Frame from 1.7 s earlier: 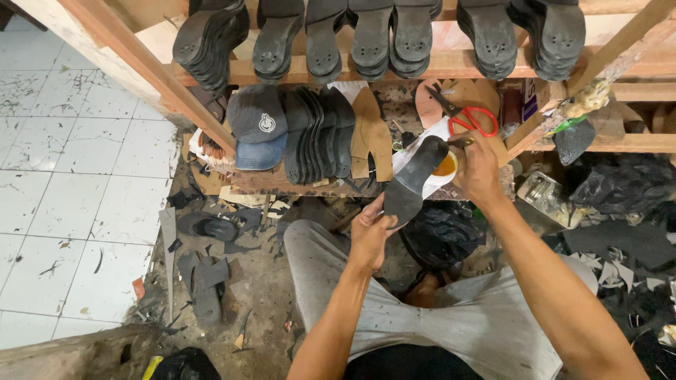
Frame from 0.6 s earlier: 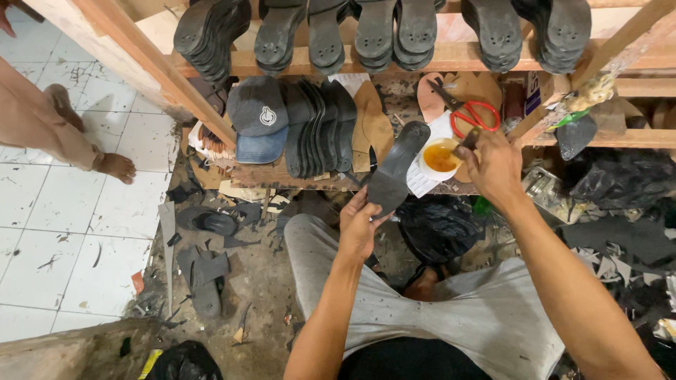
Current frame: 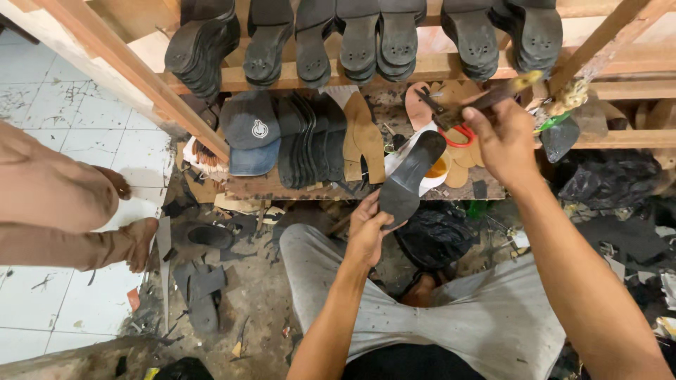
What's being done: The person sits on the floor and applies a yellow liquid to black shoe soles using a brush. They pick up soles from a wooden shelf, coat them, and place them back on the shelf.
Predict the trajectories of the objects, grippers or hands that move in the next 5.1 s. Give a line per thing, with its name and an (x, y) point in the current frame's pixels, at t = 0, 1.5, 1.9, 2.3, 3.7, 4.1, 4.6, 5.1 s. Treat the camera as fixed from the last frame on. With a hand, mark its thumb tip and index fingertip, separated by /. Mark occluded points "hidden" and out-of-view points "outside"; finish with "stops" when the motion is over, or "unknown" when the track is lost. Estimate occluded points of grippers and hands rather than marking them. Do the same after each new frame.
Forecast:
black shoe sole: (409, 179) (397, 169) (390, 162) (382, 166) (405, 149) (403, 161) (404, 149) (395, 157)
glue brush with yellow-tipped handle: (492, 97) (415, 177) (407, 201) (442, 153) (444, 181) (428, 191) (421, 207) (411, 216)
left hand: (389, 217)/(387, 188) (383, 209)/(376, 178) (381, 210)/(369, 180) (369, 212)/(366, 186) (391, 198)/(384, 172) (394, 207)/(383, 181) (388, 198)/(381, 175) (371, 191)/(379, 182)
right hand: (468, 112)/(469, 106) (416, 185)/(409, 177) (417, 204)/(412, 196) (438, 161)/(445, 155) (429, 191)/(423, 185) (425, 194)/(421, 186) (420, 212)/(414, 201) (421, 223)/(402, 206)

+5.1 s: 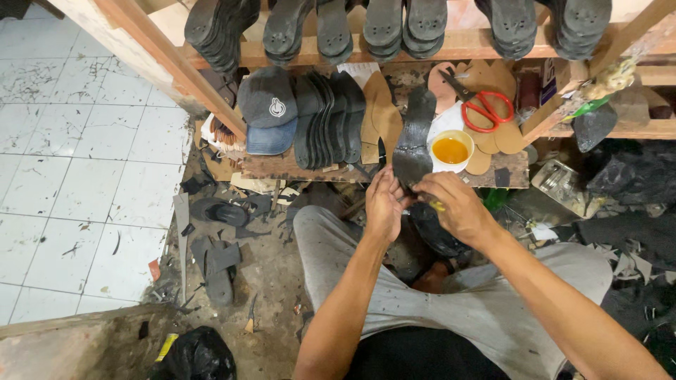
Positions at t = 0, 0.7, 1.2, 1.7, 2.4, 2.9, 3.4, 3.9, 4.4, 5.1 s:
black shoe sole: (414, 139) (430, 141) (431, 159) (423, 154) (428, 160) (425, 150) (420, 142) (492, 170) (666, 111) (652, 96)
glue brush with yellow-tipped handle: (428, 201) (432, 156) (482, 108) (438, 172) (459, 105) (437, 179) (420, 213) (591, 228) outside (661, 337)
left hand: (388, 174)/(396, 165) (412, 192)/(404, 169) (409, 206)/(402, 177) (407, 203)/(398, 175) (410, 205)/(403, 174) (409, 197)/(402, 170) (399, 184)/(395, 167) (443, 213)/(449, 186) (626, 148)/(625, 130) (639, 125)/(652, 121)
right hand: (438, 208)/(420, 190) (434, 157)/(433, 146) (479, 120)/(473, 104) (456, 168)/(440, 151) (456, 113)/(450, 98) (446, 183)/(436, 171) (432, 213)/(417, 196) (563, 219)/(564, 210) outside outside/(668, 328)

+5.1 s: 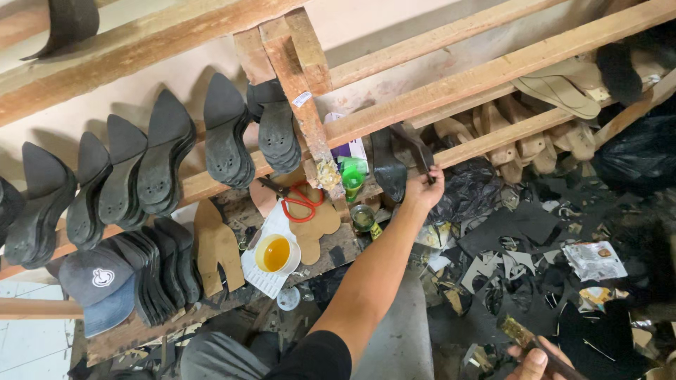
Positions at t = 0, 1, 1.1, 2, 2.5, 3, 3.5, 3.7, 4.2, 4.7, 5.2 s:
black shoe sole: hidden hidden hidden hidden hidden (206, 361) (213, 334) (221, 311) (217, 295) (233, 292) (213, 281)
glue brush with yellow-tipped handle: (542, 351) (547, 332) (548, 319) (307, 339) (319, 360) (284, 235) (270, 243) (273, 257) (258, 295) (267, 267) (271, 279)
left hand: (432, 163)/(440, 156) (414, 189)/(437, 175) (423, 197)/(452, 193) (144, 289)/(130, 284) (138, 288)/(134, 282) outside/(208, 366) (226, 362)/(226, 337) (229, 337)/(230, 313) (214, 329)/(220, 299) (232, 326)/(239, 295) (226, 309)/(225, 287)
right hand: (549, 342)/(546, 336) (544, 324)/(538, 327) (527, 312)/(530, 305) (292, 342)/(295, 321) (304, 363)/(308, 343) (278, 247)/(288, 238) (273, 252)/(272, 237) (267, 256)/(266, 248) (235, 303)/(233, 291) (252, 282)/(247, 272) (266, 302)/(260, 293)

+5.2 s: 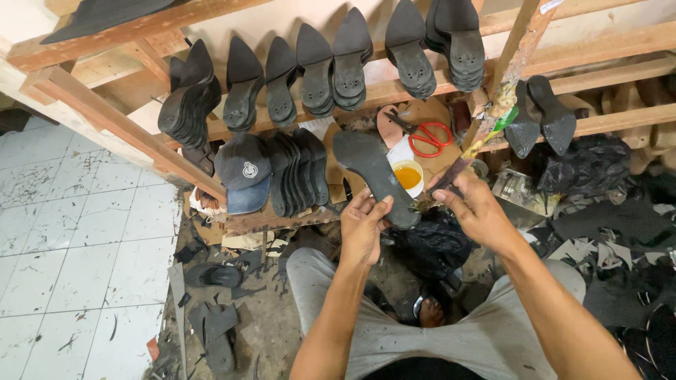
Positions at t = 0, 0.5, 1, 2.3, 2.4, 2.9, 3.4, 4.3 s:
black shoe sole: (377, 177) (368, 184) (395, 249) (523, 230) (528, 230) (572, 220) (569, 204) (531, 204)
glue brush with yellow-tipped handle: (448, 176) (452, 192) (473, 173) outside outside (658, 277) outside outside
left hand: (387, 201)/(382, 186) (383, 210)/(370, 195) (398, 209)/(390, 192) (547, 191)/(554, 186) (550, 191)/(559, 187) (559, 178)/(566, 169) (523, 209)/(533, 190) (519, 230)/(541, 214)
right hand: (438, 194)/(433, 187) (434, 207)/(431, 199) (451, 182)/(451, 173) (636, 262)/(645, 255) (641, 272)/(646, 263) (590, 270)/outside (614, 267)/outside outside

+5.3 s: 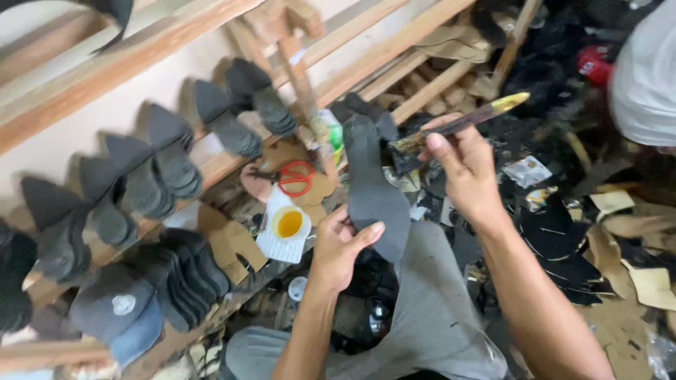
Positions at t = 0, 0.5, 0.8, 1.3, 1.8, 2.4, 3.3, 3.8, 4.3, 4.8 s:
black shoe sole: (372, 188) (321, 215) (307, 235) (317, 261) (311, 236) (274, 238) (252, 243) (240, 264) (260, 285) (288, 272)
glue brush with yellow-tipped handle: (461, 122) (355, 150) (348, 178) (376, 225) (342, 181) (336, 214) (297, 236) (283, 213) (286, 207) (285, 174)
left hand: (378, 229)/(375, 208) (334, 250)/(330, 230) (316, 262)/(312, 243) (324, 281)/(319, 262) (318, 256)/(314, 240) (286, 245)/(282, 236) (268, 246)/(261, 242) (246, 279)/(229, 268) (242, 271)/(233, 264) (275, 251)/(270, 240)
right hand: (432, 138)/(430, 130) (342, 176)/(339, 168) (334, 202)/(329, 197) (355, 241)/(348, 233) (334, 204)/(329, 198) (324, 230)/(318, 222) (292, 243)/(285, 234) (283, 219)/(283, 212) (291, 221)/(295, 209) (277, 197)/(275, 189)

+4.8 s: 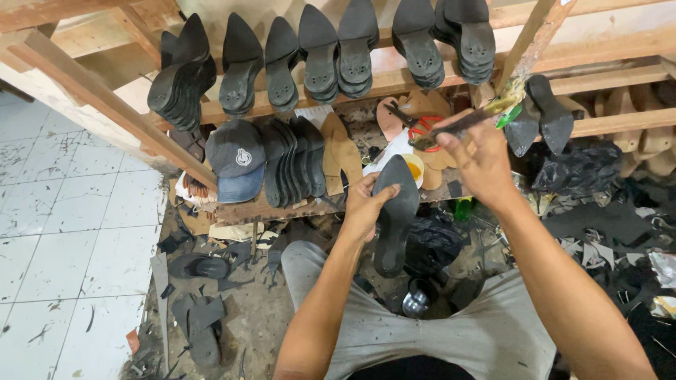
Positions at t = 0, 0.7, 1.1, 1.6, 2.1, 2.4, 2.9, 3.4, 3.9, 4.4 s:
black shoe sole: (395, 214) (396, 206) (382, 200) (405, 206) (400, 198) (407, 194) (377, 180) (359, 189) (353, 209) (386, 195)
glue brush with yellow-tipped handle: (465, 122) (449, 163) (428, 212) (434, 140) (489, 156) (468, 144) (443, 207) (450, 151) (413, 160) (431, 120)
left hand: (396, 189)/(395, 177) (387, 174)/(382, 163) (372, 171)/(367, 160) (406, 196)/(394, 183) (392, 210)/(397, 199) (404, 209)/(404, 192) (385, 187)/(373, 182) (369, 218)/(364, 197) (350, 236)/(346, 213) (378, 235)/(375, 206)
right hand: (442, 141)/(443, 131) (431, 174)/(430, 167) (423, 222)/(419, 213) (426, 153)/(430, 147) (469, 161)/(468, 156) (444, 167)/(442, 162) (427, 208)/(427, 200) (434, 159)/(439, 156) (413, 172)/(421, 167) (421, 133)/(423, 125)

